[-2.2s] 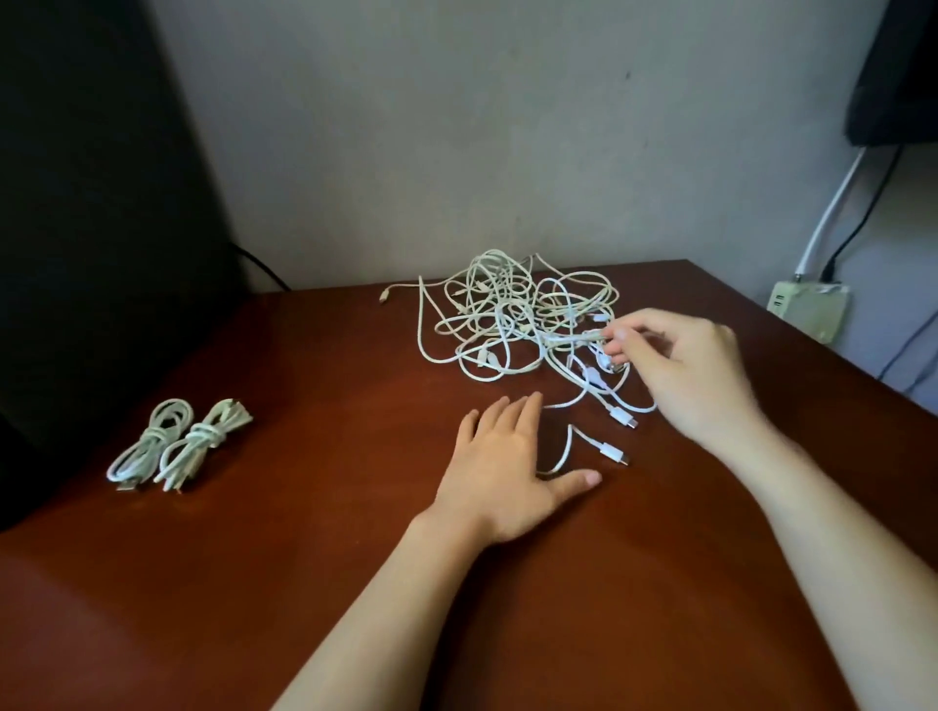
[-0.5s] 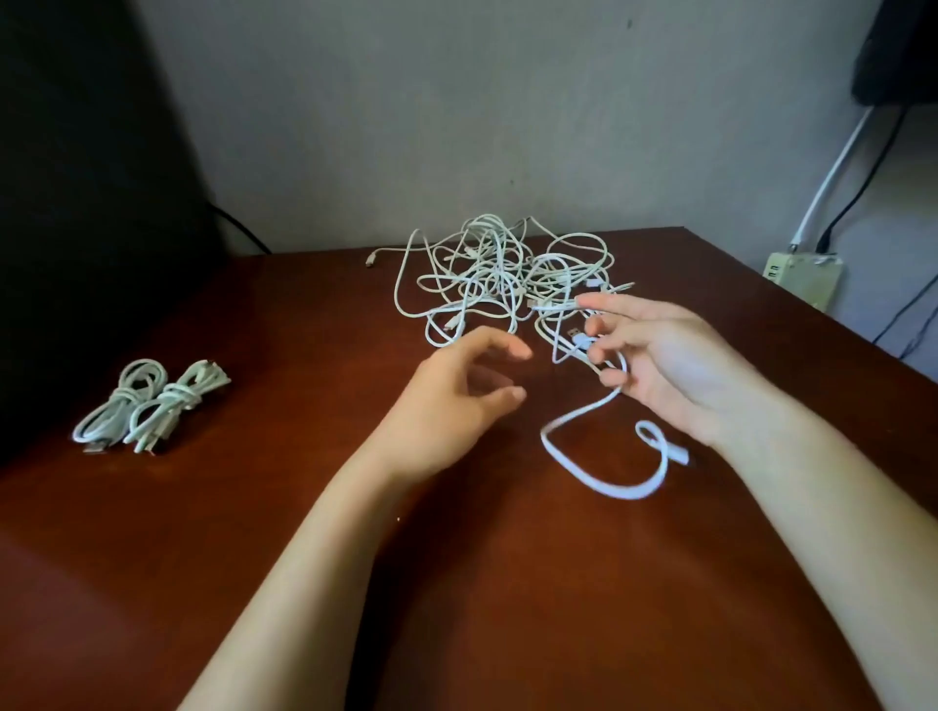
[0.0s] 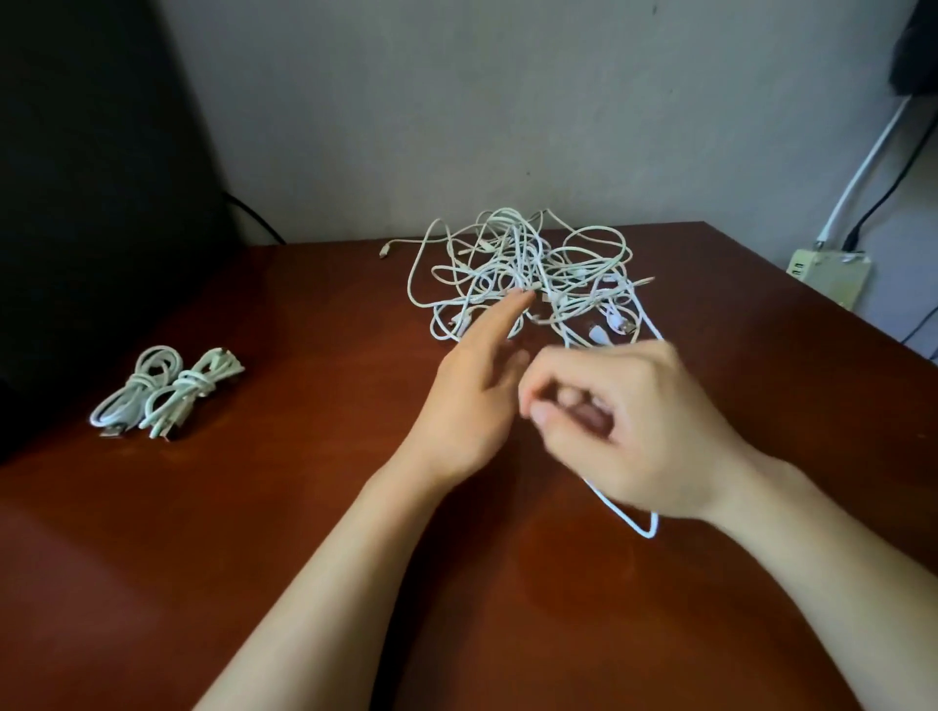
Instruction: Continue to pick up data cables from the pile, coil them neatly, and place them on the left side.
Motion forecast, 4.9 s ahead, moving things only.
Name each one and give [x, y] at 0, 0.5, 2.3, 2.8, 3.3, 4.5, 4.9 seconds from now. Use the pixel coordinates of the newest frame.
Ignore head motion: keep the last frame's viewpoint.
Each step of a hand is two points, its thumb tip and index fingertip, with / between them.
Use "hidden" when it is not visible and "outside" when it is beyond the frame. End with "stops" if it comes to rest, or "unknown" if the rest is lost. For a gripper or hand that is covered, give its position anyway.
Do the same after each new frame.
white data cable: [608, 498] [565, 336] [533, 328] [538, 354] [544, 384] [568, 346] [547, 436]
tangled pile of white cables: [520, 276] [520, 277] [530, 278] [534, 281] stops
left hand: [515, 368]/[535, 293] [488, 340]/[486, 303] [532, 365]/[519, 325] unknown
right hand: [535, 400]/[533, 415] [526, 359]/[531, 327] [532, 327]/[534, 354] unknown

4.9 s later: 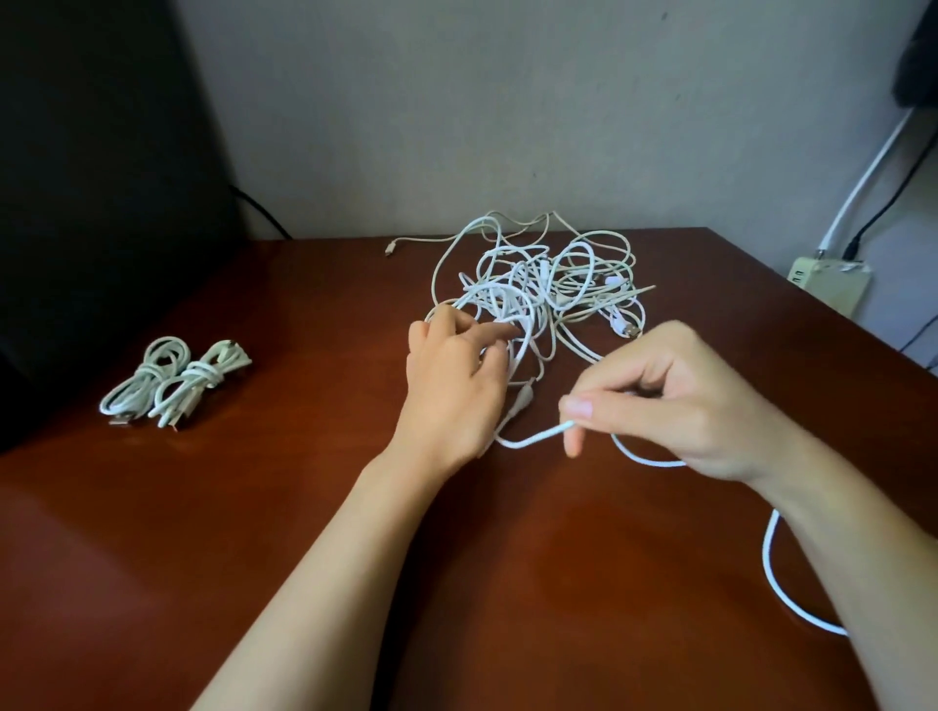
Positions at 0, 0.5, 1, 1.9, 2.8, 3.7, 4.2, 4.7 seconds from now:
white data cable: [554, 431] [528, 496] [581, 427] [544, 368] [558, 458] [598, 443] [612, 456] [605, 439]
left hand: [494, 331]/[522, 326] [529, 330]/[554, 342] [552, 345]/[536, 358] [416, 243]/[412, 261] [552, 319]/[557, 323] [599, 452]/[627, 437] [633, 508]/[605, 444] [526, 454]/[564, 394]
right hand: [551, 413]/[570, 459] [536, 506]/[556, 531] [546, 345]/[545, 393] [638, 327]/[643, 368] [629, 276]/[618, 306] [613, 287]/[611, 333] [593, 317]/[587, 269] [533, 342]/[522, 338]

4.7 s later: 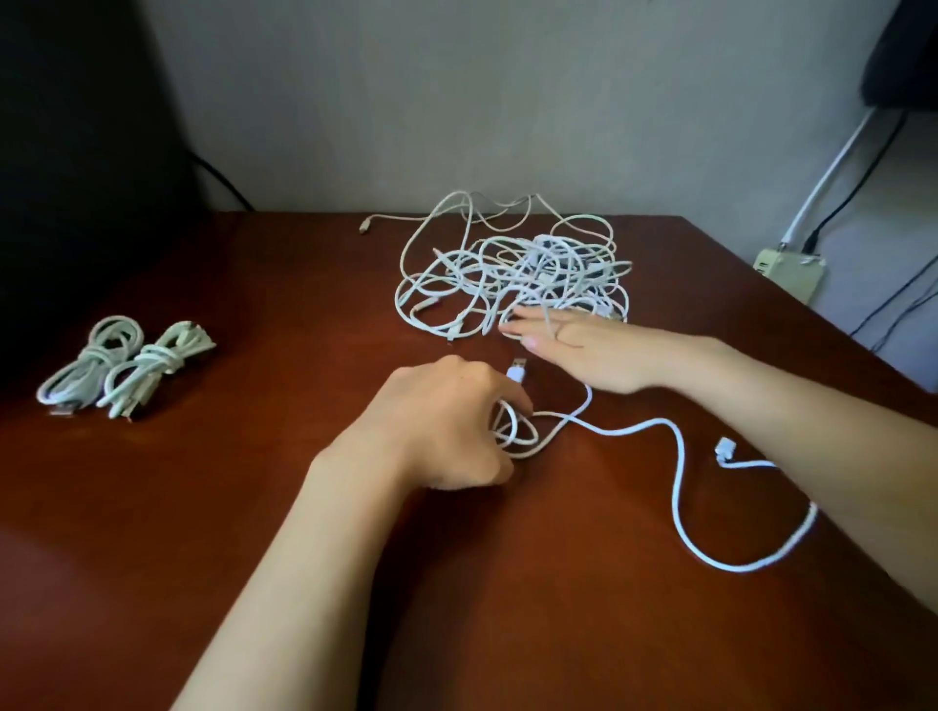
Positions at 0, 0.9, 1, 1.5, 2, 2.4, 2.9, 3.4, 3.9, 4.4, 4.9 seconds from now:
white data cable: [594, 428] [553, 363] [551, 361] [534, 367] [625, 239] [667, 235] [674, 228] [648, 218] [539, 270] [484, 294] [497, 331]
tangled pile of white cables: [516, 276] [498, 241] stops
left hand: [515, 444]/[552, 383] [467, 387]/[474, 335] [477, 385]/[472, 330] [413, 320]/[422, 286] [391, 278]/[429, 262] [446, 288]/[449, 307] [393, 316]/[367, 257] [429, 329]/[415, 329] [436, 341]/[417, 331] [415, 294]/[364, 250] [418, 263]/[467, 257]
right hand: [517, 328]/[504, 324] [525, 274]/[524, 253] [542, 285]/[544, 284] [541, 363]/[545, 385] [669, 223]/[651, 232] [739, 205]/[711, 203] [733, 209]/[698, 221] [694, 222]/[665, 236] [548, 274]/[535, 257] [483, 293]/[474, 307] [504, 318]/[502, 324]

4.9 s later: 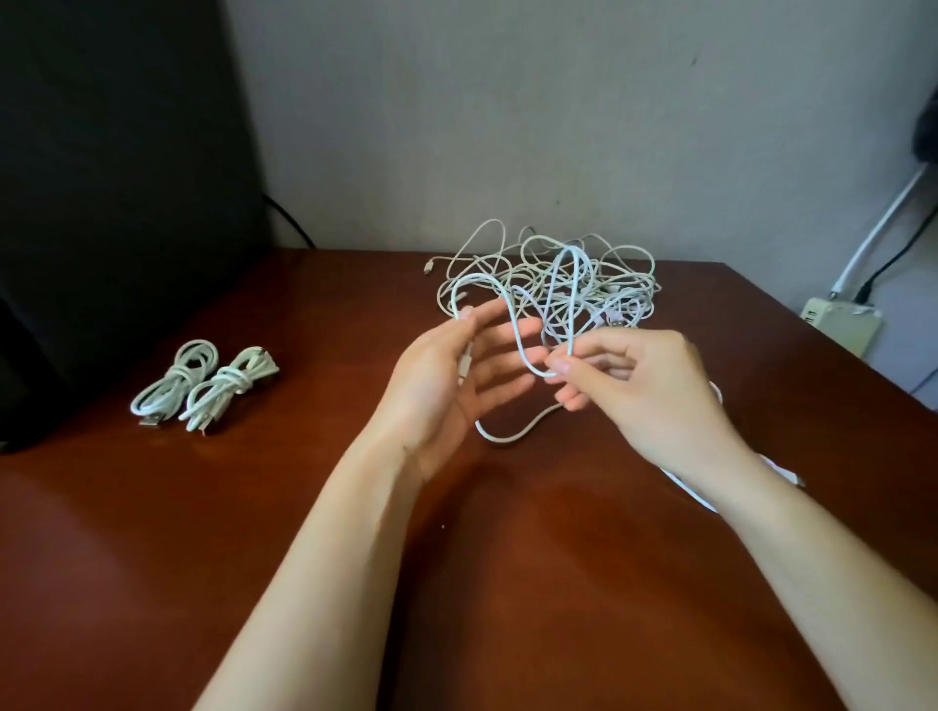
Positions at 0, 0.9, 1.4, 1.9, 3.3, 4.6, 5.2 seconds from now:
white data cable: [542, 371] [549, 375] [567, 388] [604, 399] [536, 394] [571, 391] [482, 375]
left hand: [471, 305]/[516, 301] [515, 319]/[581, 342] [576, 344]/[605, 391] [623, 336]/[601, 416] [554, 330]/[551, 400] [620, 403]/[636, 434] [486, 307]/[508, 324]
right hand: [550, 359]/[548, 365] [589, 329]/[598, 331] [576, 337]/[600, 353] [590, 330]/[612, 350] [551, 378]/[537, 401] [569, 340]/[593, 356] [565, 368]/[596, 415]

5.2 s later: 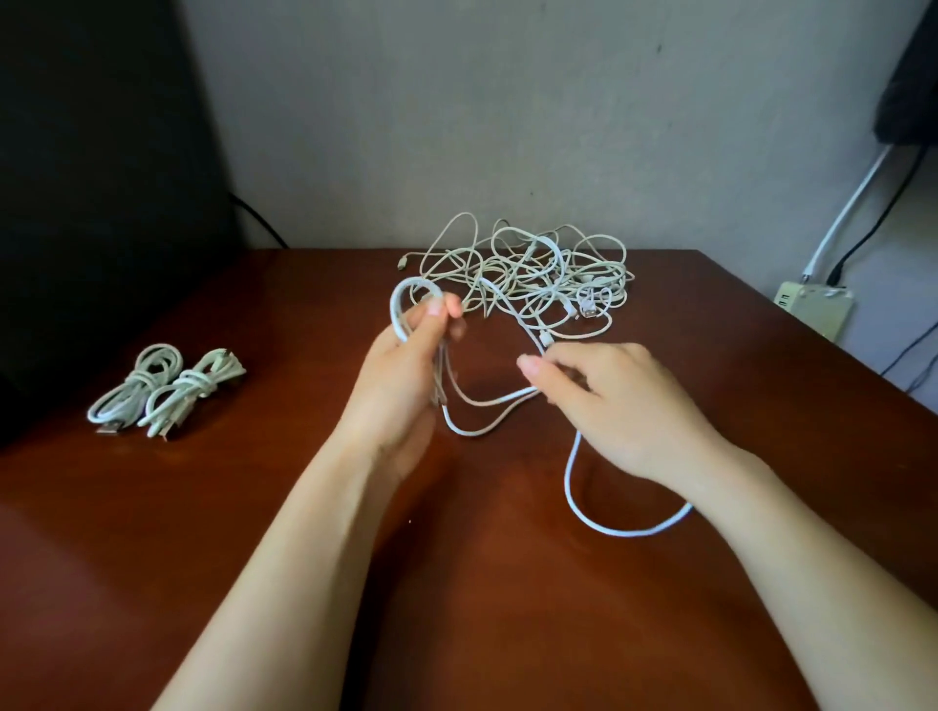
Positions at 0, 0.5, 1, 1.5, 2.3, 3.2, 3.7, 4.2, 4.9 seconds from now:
white data cable: [444, 367] [452, 376] [514, 378] [514, 382] [499, 380] [426, 350] [487, 378] [552, 409] [446, 342]
left hand: [447, 298]/[467, 314] [398, 306]/[415, 317] [523, 322]/[565, 380] [565, 360]/[578, 399] [546, 391]/[549, 403] [435, 324]/[460, 339] unknown
right hand: [526, 356]/[561, 403] [499, 382]/[506, 396] [523, 347]/[534, 356] [545, 325]/[549, 335] [526, 356]/[532, 368] [477, 451]/[500, 451] unknown

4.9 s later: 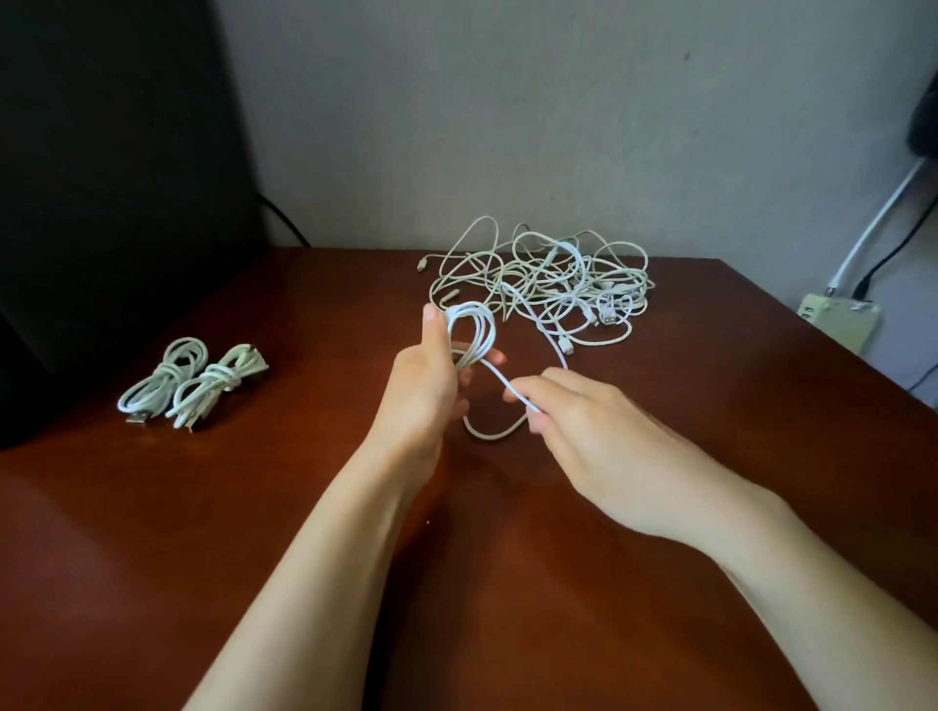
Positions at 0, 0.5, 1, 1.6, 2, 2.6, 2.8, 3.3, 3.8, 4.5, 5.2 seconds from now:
white data cable: [469, 344] [469, 348] [560, 421] [531, 355] [504, 353] [522, 373] [526, 391] [572, 405] [552, 372] [547, 378] [542, 361]
left hand: [430, 303]/[506, 359] [443, 315]/[501, 343] [557, 380]/[526, 436] [507, 320]/[536, 369] [467, 306]/[495, 366] [520, 326]/[489, 410] [526, 340]/[513, 397] [581, 396]/[561, 429] [531, 350]/[544, 406] [516, 363]/[543, 413] [521, 335]/[510, 367]
right hand: [527, 409]/[489, 391] [522, 413]/[490, 436] [544, 357]/[538, 357] [548, 360]/[558, 363] [523, 384]/[544, 397] [498, 414]/[495, 410] [525, 373]/[522, 378] [535, 357]/[562, 378] [535, 370]/[535, 360] [556, 368]/[534, 356] [558, 355]/[561, 326]

